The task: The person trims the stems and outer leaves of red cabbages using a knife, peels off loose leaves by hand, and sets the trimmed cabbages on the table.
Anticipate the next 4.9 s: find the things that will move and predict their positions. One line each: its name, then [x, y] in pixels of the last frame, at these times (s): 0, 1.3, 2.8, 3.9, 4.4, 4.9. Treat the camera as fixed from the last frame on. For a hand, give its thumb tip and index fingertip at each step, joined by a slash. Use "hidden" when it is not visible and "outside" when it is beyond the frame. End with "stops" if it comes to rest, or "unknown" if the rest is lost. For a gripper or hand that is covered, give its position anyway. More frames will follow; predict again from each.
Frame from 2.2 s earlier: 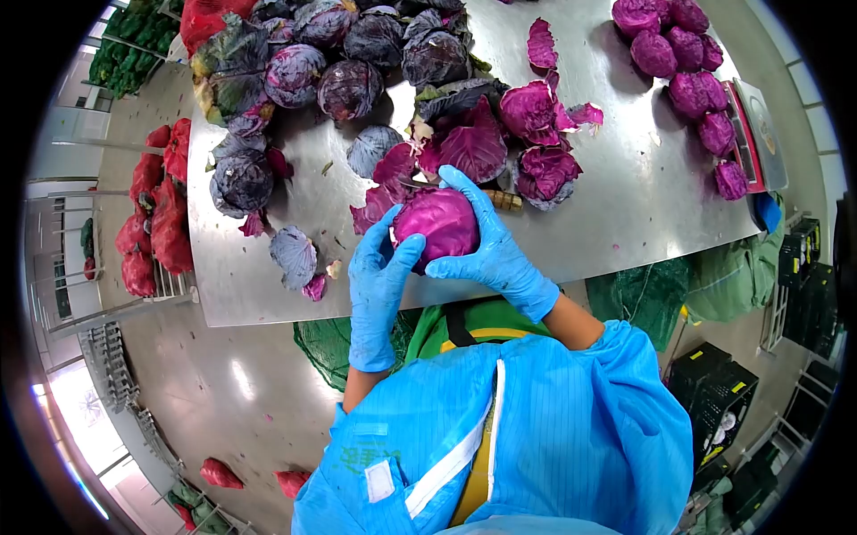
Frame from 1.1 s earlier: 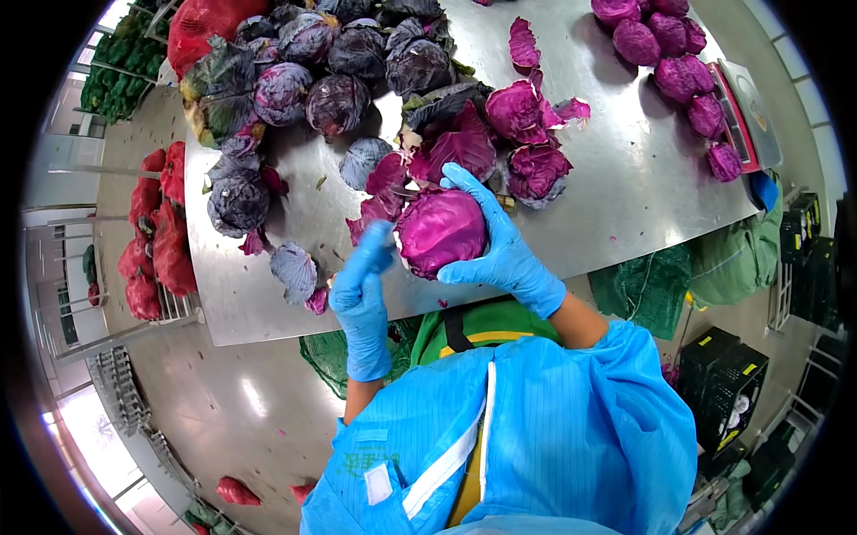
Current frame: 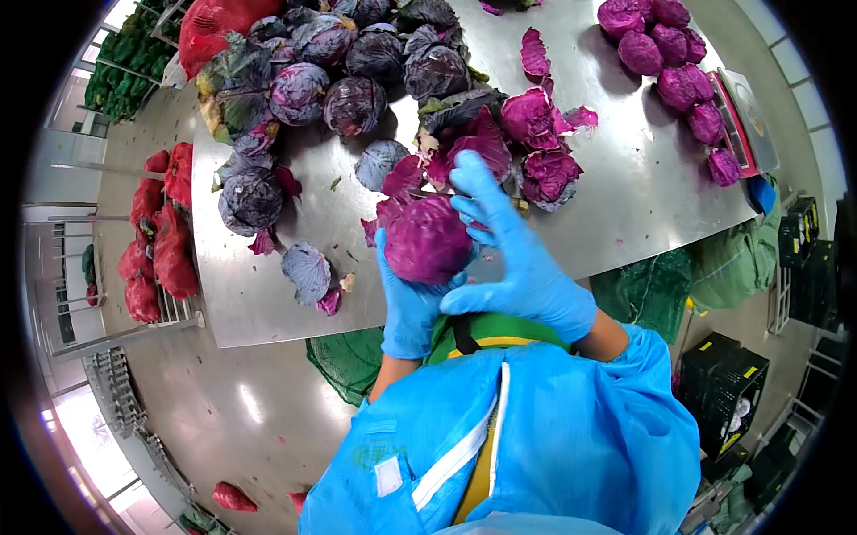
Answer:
trimmed red cabbage: [428, 239] [528, 200] [509, 190] [529, 200] [675, 138] [731, 85]
left hand: [374, 237]/[429, 215] [486, 185]/[534, 170] [543, 223]/[459, 125] [504, 167]/[539, 165] [621, 140]/[608, 144] [653, 80]/[630, 72]
right hand: [450, 296]/[473, 164] [609, 201]/[613, 133] [562, 217]/[545, 189] [615, 230]/[639, 133] [689, 150]/[693, 123] [734, 89]/[745, 89]

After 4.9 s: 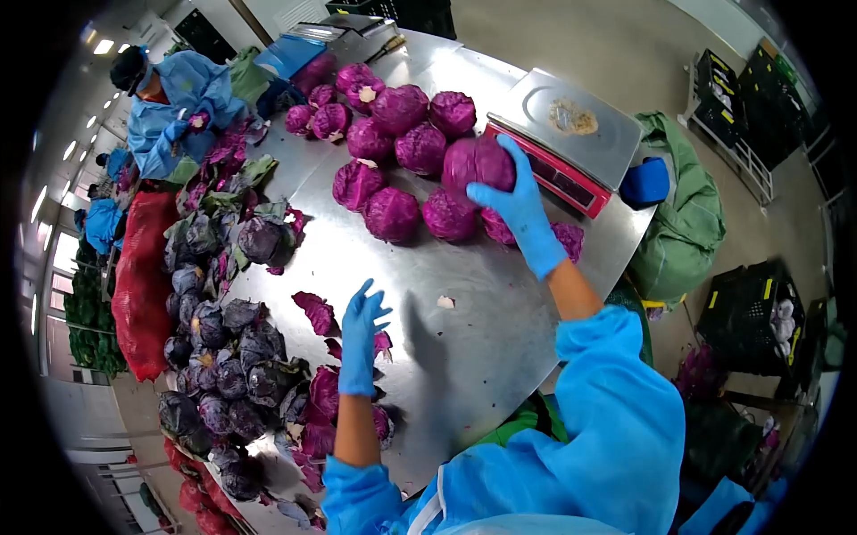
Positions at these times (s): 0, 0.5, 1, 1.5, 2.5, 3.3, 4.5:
trimmed red cabbage: [478, 170] [477, 268] [467, 261] stops
red cabbage: [246, 419] [246, 419] [246, 419] [246, 419] [321, 489] [323, 492] [329, 503]
curved knife with wooden handle: [336, 456] [336, 456] [336, 456] [332, 459] [309, 460] [289, 443] [335, 466]
left hand: [379, 293]/[371, 283] [395, 205]/[398, 209] [405, 324]/[395, 299] [267, 470]/[255, 467] [333, 512]/[298, 488] [334, 495]/[293, 489] [345, 514]/[300, 499]
right hand: [467, 195]/[504, 142] [477, 290]/[492, 236] [479, 272]/[497, 236] [341, 456]/[335, 452] [328, 500]/[315, 468] [305, 466]/[291, 446] [342, 475]/[340, 465]

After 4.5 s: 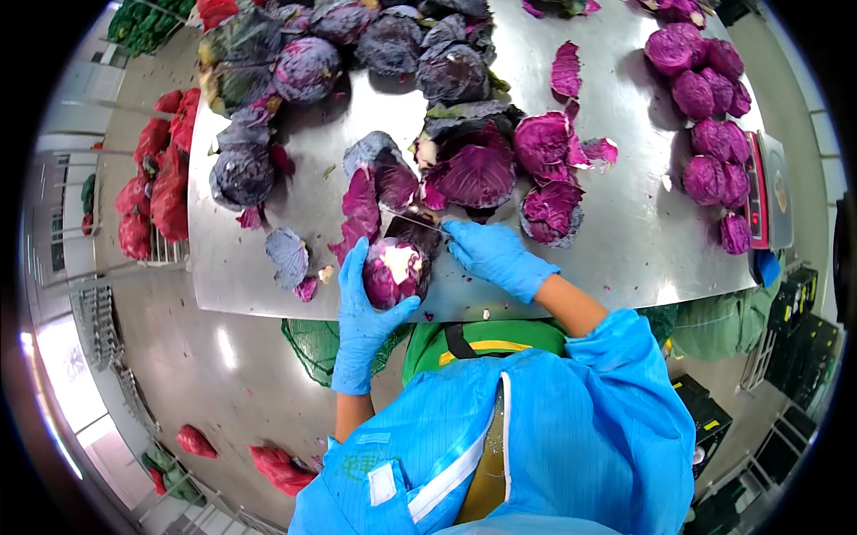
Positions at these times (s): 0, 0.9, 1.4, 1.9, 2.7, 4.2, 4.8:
red cabbage: [396, 273] [411, 282] [398, 288] [382, 297] [400, 259] [370, 282] [405, 265]
curved knife with wooden handle: [434, 229] [421, 259] [417, 258] [602, 130] [416, 243] [587, 172] [415, 255]
left hand: [420, 303]/[360, 243] [447, 296]/[372, 260] [419, 305]/[353, 274] [376, 329]/[354, 265] [426, 275]/[372, 234] [366, 304]/[339, 262] [431, 292]/[368, 244]
right hand: [450, 244]/[451, 231] [439, 281]/[439, 244] [421, 275]/[426, 259] [576, 150]/[599, 132] [429, 255]/[427, 212] [555, 188]/[559, 187] [433, 266]/[437, 222]

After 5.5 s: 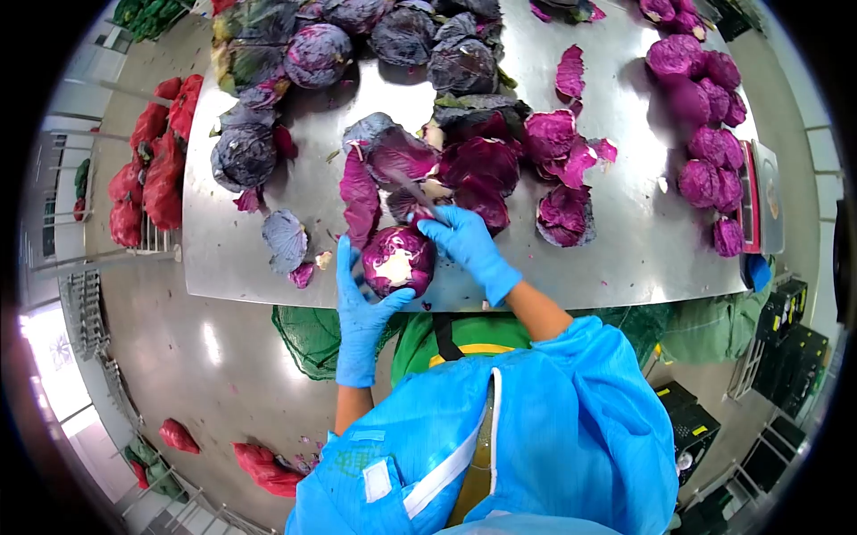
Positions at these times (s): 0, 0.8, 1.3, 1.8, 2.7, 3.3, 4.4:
red cabbage: [398, 262] [397, 251] [405, 247] [416, 261] [411, 253] [403, 234] [413, 266]
curved knife with wooden handle: [423, 199] [430, 237] [393, 226] [417, 194] [411, 233] [408, 223] [388, 164]
left hand: [414, 290]/[348, 239] [423, 272]/[366, 224] [433, 267]/[368, 218] [441, 288]/[398, 221] [438, 281]/[374, 225] [423, 255]/[372, 210] [430, 298]/[399, 250]
right hand: [417, 226]/[418, 221] [446, 252]/[454, 204] [413, 238]/[416, 198] [413, 212]/[424, 202] [434, 247]/[438, 204] [429, 234]/[430, 189] [393, 178]/[406, 153]

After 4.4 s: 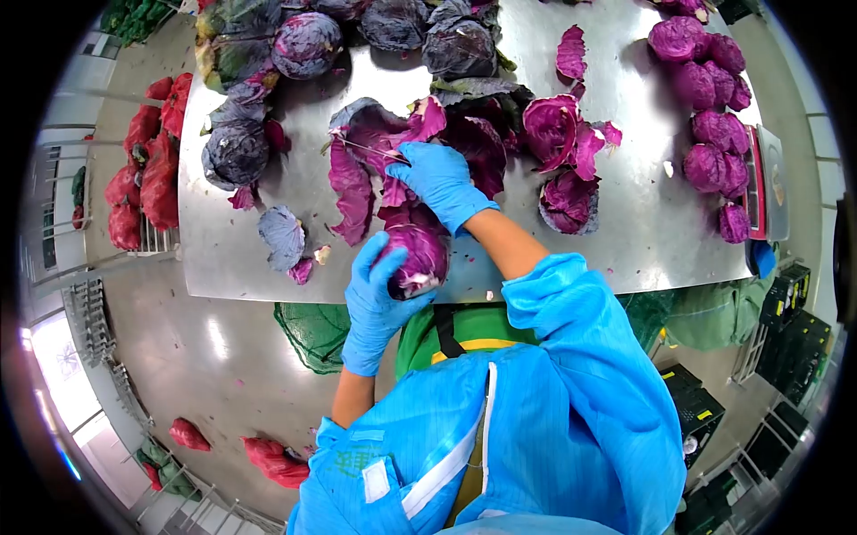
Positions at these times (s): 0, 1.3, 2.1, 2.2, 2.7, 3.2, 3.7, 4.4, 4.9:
red cabbage: [414, 259] [393, 233] [395, 230] [394, 228] [396, 236] [371, 265] [402, 258] stops
curved knife with wooden handle: [384, 154] [405, 223] [406, 217] [408, 217] [426, 167] [358, 218] [417, 210] [421, 242] [416, 255]
left hand: [432, 291]/[398, 244] [420, 255]/[364, 209] [423, 249]/[362, 207] [422, 248]/[364, 205] [421, 254]/[363, 211] [381, 270]/[357, 242] [376, 252]/[379, 251] [427, 282]/[369, 235] [419, 280]/[371, 233]
right hand: [390, 168]/[402, 141] [422, 243]/[433, 239] [429, 234]/[435, 227] [431, 236]/[435, 229] [429, 193]/[444, 186] [380, 237]/[371, 215] [408, 241]/[417, 221] [441, 267]/[444, 259] [427, 269]/[438, 262]

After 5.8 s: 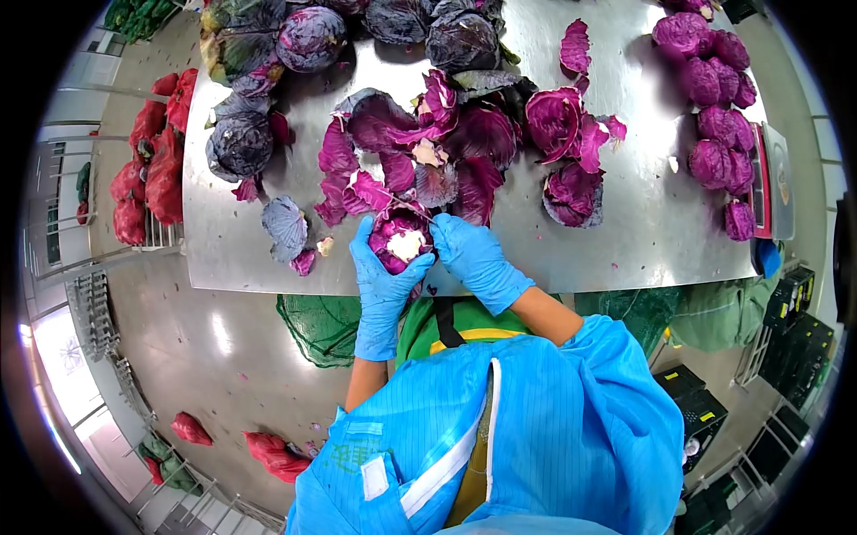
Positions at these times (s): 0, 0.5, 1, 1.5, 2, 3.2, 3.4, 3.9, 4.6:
red cabbage: [402, 241] [419, 251] [382, 283] [394, 250] [416, 241] [419, 254] [440, 276] [423, 243] [416, 256]
curved knife with wooden handle: [423, 218] [412, 189] [409, 208] [416, 228] [436, 219] [448, 188] [510, 138] [449, 190] [443, 200]
left hand: [430, 258]/[367, 222] [439, 274]/[387, 218] [376, 291]/[359, 249] [398, 260]/[364, 224] [443, 252]/[379, 226] [394, 246]/[396, 215] [399, 253]/[431, 237] [447, 276]/[395, 197] [431, 285]/[369, 233]
right hand: [430, 233]/[439, 226] [428, 201]/[422, 186] [417, 221]/[417, 204] [418, 267]/[431, 229] [449, 242]/[463, 232] [479, 201]/[491, 199] [522, 153]/[535, 157] [439, 235]/[444, 214] [430, 249]/[433, 221]

